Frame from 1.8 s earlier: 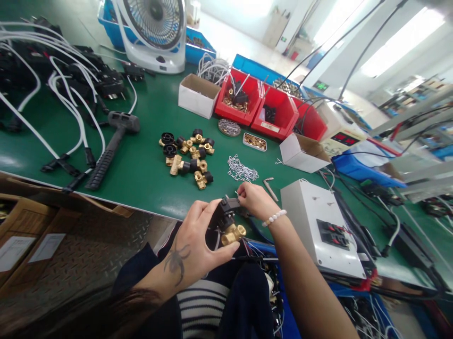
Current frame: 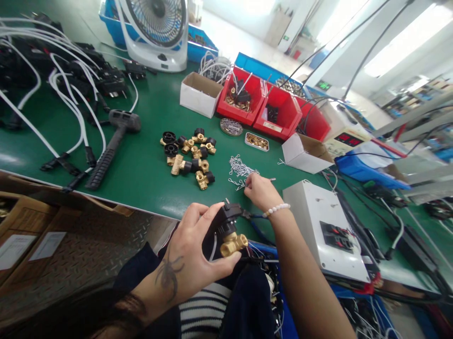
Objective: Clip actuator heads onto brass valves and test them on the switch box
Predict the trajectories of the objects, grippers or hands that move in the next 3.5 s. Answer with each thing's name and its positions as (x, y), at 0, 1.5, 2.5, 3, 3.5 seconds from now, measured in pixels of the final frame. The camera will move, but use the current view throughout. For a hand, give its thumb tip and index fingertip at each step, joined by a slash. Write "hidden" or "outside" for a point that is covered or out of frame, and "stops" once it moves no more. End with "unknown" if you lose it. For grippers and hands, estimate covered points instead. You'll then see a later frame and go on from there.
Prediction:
brass valve with black actuator head: (230, 230) (228, 231) (232, 233) (236, 241) (236, 243)
small wire retaining clip: hidden (231, 179) (240, 221) (237, 233) (238, 235)
left hand: (230, 246)/(224, 205) (228, 245)/(222, 206) (231, 251)/(226, 204) (234, 260)/(231, 209) (235, 262)/(233, 210)
right hand: (247, 188)/(243, 186) (235, 185)/(228, 181) (250, 217)/(244, 218) (247, 228)/(242, 232) (250, 230)/(243, 234)

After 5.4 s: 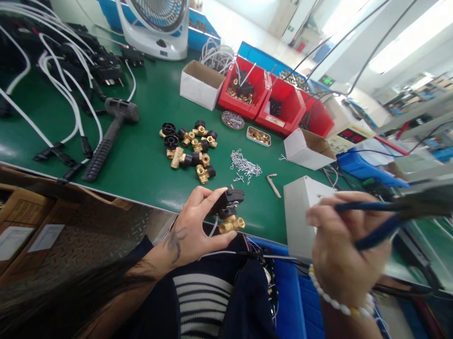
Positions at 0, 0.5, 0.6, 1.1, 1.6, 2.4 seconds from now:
blue-handled pliers: (396, 211) (270, 216) (364, 202) (299, 218) (281, 215) (347, 207)
right hand: (308, 207)/(315, 198) (274, 219)/(269, 214) (303, 203)/(307, 193) (287, 212)/(287, 202) (278, 217)/(274, 211) (295, 207)/(295, 201)

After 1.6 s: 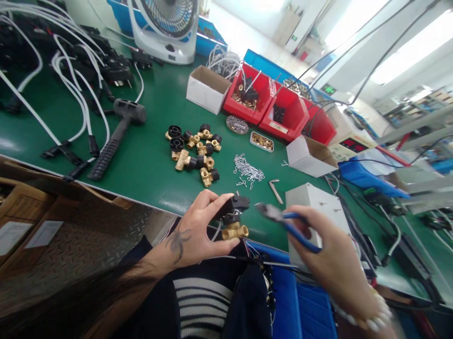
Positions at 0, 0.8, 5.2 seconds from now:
blue-handled pliers: (285, 221) (352, 216) (247, 214)
right hand: (282, 223)/(278, 217) (300, 214)/(300, 208) (247, 232)/(252, 214)

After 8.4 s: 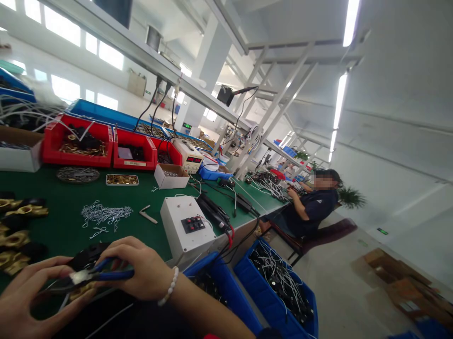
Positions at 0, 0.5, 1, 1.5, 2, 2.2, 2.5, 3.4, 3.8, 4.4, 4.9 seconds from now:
brass valve with black actuator head: hidden hidden (82, 270) (92, 261) (92, 265) (93, 264) (92, 262) hidden hidden hidden (89, 263)
blue-handled pliers: (96, 275) (87, 282) (87, 283) (135, 243) (133, 245) (133, 246) (164, 225) (124, 248) (89, 273) (149, 223) (126, 253)
right hand: (92, 286)/(95, 264) (92, 280)/(88, 274) (89, 280)/(83, 276) (141, 241)/(135, 239) (144, 242)/(136, 241) (145, 244)/(137, 242) (153, 230)/(145, 227) (107, 267)/(114, 239) (84, 293)/(75, 268) (125, 250)/(132, 236) (143, 246)/(135, 241)

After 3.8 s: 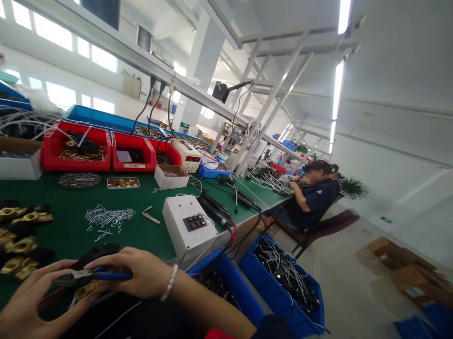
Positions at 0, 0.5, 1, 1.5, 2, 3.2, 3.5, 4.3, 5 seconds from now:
blue-handled pliers: (96, 275) (149, 224) (122, 257) (156, 228) (121, 256) (118, 257) (117, 257) (145, 230) (144, 229)
right hand: (92, 293)/(82, 270) (129, 251)/(136, 238) (146, 247)/(138, 242) (151, 237)/(142, 233) (148, 243)/(137, 243) (147, 236)/(135, 238) (147, 239)/(134, 241) (151, 233)/(140, 232) (151, 230)/(140, 228)

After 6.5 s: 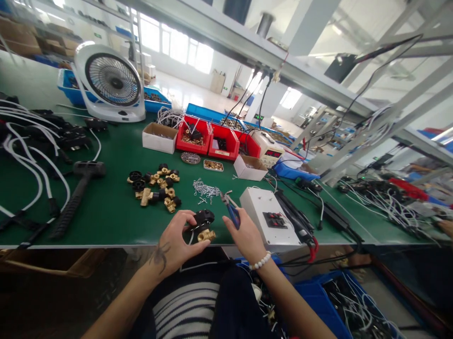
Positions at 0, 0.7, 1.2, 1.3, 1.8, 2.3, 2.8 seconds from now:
brass valve with black actuator head: (204, 226) (226, 249) (233, 256) (232, 255) (218, 243) (204, 226) (205, 225)
blue-handled pliers: (231, 209) (228, 217) (228, 217) (228, 217) (228, 217) (226, 219) (238, 216)
left hand: (205, 237)/(195, 227) (229, 267)/(220, 247) (223, 253)/(227, 258) (222, 252)/(226, 257) (214, 251)/(213, 243) (207, 236)/(196, 230) (208, 236)/(195, 229)
right hand: (226, 219)/(230, 214) (235, 243)/(228, 217) (240, 252)/(240, 220) (239, 249)/(238, 221) (220, 235)/(222, 223) (220, 223)/(226, 209) (233, 219)/(223, 223)

